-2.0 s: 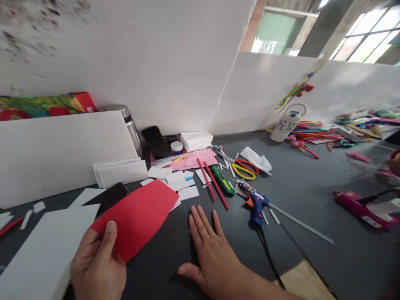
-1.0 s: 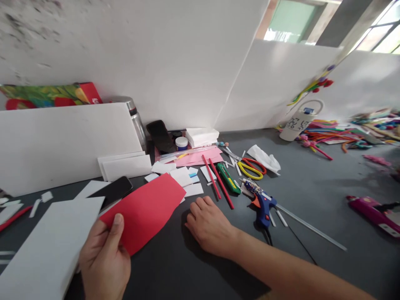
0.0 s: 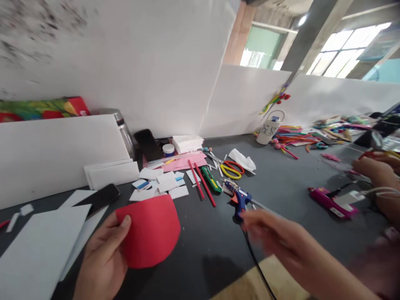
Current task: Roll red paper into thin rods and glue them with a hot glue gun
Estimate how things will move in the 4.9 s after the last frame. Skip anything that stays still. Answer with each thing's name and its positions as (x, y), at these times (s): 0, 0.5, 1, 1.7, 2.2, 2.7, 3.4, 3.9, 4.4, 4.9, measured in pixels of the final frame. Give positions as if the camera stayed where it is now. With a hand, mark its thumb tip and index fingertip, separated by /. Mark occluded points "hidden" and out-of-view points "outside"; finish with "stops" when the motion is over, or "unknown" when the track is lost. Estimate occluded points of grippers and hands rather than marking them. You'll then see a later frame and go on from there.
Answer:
red paper sheet: (149, 231) (171, 213) (170, 201) (164, 208) (167, 212) (174, 219) stops
left hand: (132, 214)/(132, 206) (143, 205)/(145, 199) (128, 224)/(148, 217) (143, 209)/(139, 209) (146, 206)/(142, 206) (170, 237)/(160, 236) (162, 232)/(160, 237) (159, 219)/(156, 234) (157, 223)/(156, 234) (156, 223)/(156, 233)
right hand: (255, 230)/(246, 219) (197, 197)/(197, 194) (206, 190)/(209, 192) (205, 186)/(204, 168) (187, 228)/(183, 202) (186, 223)/(178, 221) (195, 217)/(193, 224) (194, 212)/(192, 218) (195, 211)/(195, 216) (195, 212)/(196, 215)

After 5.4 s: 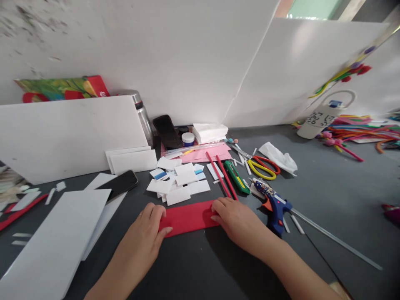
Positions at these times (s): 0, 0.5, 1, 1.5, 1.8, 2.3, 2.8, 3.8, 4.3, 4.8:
red paper sheet: (191, 217) (193, 216) (194, 215) (194, 216) (196, 216) (196, 214) (196, 215) (193, 218) (195, 212) (218, 172)
left hand: (163, 223)/(164, 224) (170, 253)/(197, 222) (175, 262)/(206, 220) (176, 261)/(209, 218) (179, 248)/(204, 221) (175, 252)/(209, 218) (179, 251)/(210, 218) (132, 251)/(161, 225) (167, 218)/(174, 200) (148, 216)/(145, 211)
right hand: (216, 215)/(217, 217) (216, 216)/(216, 217) (219, 214)/(219, 214) (227, 217)/(217, 207) (205, 299)/(203, 233) (216, 290)/(210, 230) (220, 267)/(226, 217) (214, 245)/(210, 221) (217, 226)/(214, 226) (242, 203)/(236, 201)

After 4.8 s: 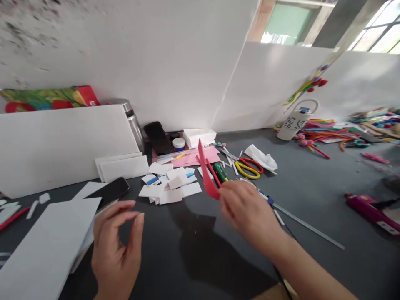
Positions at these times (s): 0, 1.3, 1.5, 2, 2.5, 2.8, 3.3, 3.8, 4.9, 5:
red paper sheet: (207, 173) (180, 234) (180, 229) (184, 225) (187, 222) (188, 221) (187, 221) (187, 221) (185, 220) (183, 221)
left hand: (141, 219)/(139, 213) (179, 245)/(185, 240) (184, 240)/(192, 235) (180, 239)/(185, 242) (184, 234)/(186, 237) (184, 232)/(186, 239) (184, 231)/(182, 239) (181, 230)/(184, 237) (168, 230)/(170, 239) (166, 229)/(167, 239)
right hand: (228, 200)/(223, 199) (246, 247)/(238, 241) (202, 250)/(198, 247) (201, 240)/(203, 241) (206, 232)/(204, 234) (203, 232)/(201, 235) (206, 229)/(203, 235) (200, 231)/(200, 232) (195, 228)/(194, 232) (195, 228)/(194, 232)

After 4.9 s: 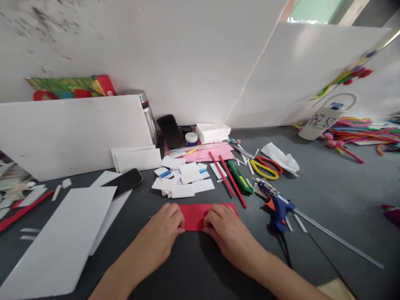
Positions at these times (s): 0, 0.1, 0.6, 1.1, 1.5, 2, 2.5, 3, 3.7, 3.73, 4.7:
left hand: (181, 225)/(182, 234) (179, 224)/(179, 233) (175, 225)/(174, 235) (171, 224)/(169, 234) (169, 224)/(166, 234) (168, 226)/(165, 232) (167, 225)/(156, 232) (179, 233)/(177, 234) (179, 224)/(176, 230) (180, 225)/(176, 229) (171, 220)/(161, 228)
right hand: (207, 226)/(206, 229) (207, 226)/(206, 230) (207, 226)/(206, 230) (207, 226)/(207, 229) (206, 226)/(206, 230) (198, 232)/(206, 229) (199, 230)/(207, 229) stops

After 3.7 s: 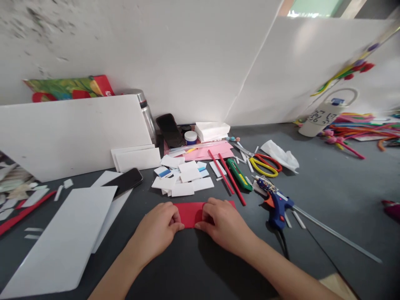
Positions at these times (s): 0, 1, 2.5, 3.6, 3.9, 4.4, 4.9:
left hand: (181, 222)/(176, 227) (171, 218)/(161, 226) (186, 224)/(190, 233) (194, 223)/(196, 230) (195, 222)/(196, 229) (198, 224)/(202, 231) (205, 224)/(206, 233)
right hand: (199, 224)/(207, 225) (198, 225)/(207, 226) (207, 228)/(209, 226) (209, 223)/(209, 229) (211, 224)/(212, 228) (219, 224)/(216, 228) (221, 226)/(218, 228)

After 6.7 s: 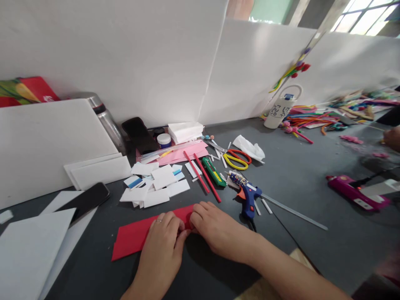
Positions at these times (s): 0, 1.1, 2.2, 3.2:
left hand: (181, 228)/(183, 235) (184, 227)/(186, 234) (182, 227)/(186, 233) (160, 235)/(156, 241)
right hand: (201, 229)/(196, 228) (205, 225)/(202, 227) (209, 223)/(199, 223) (193, 260)/(187, 239)

